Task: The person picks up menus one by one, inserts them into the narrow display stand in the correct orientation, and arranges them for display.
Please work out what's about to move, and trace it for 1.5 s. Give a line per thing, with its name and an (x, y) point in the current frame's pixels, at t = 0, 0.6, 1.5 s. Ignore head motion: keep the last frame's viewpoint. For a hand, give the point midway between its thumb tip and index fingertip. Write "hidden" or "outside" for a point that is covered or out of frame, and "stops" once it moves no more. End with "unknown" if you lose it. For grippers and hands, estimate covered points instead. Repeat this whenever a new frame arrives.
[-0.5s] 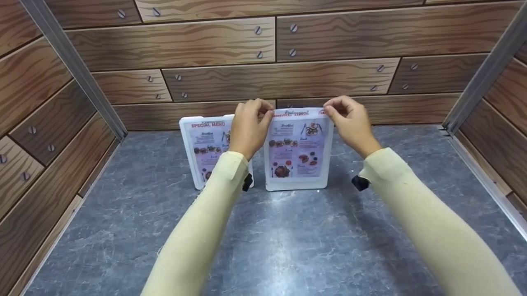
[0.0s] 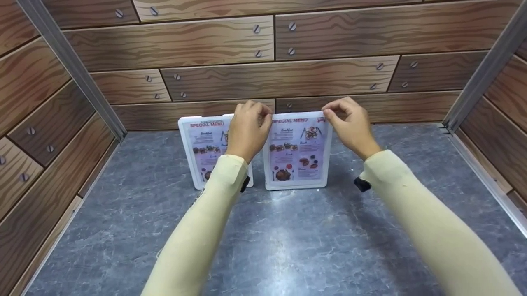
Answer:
left hand: (278, 120) (287, 128) (280, 161)
right hand: (329, 116) (332, 119) (337, 153)

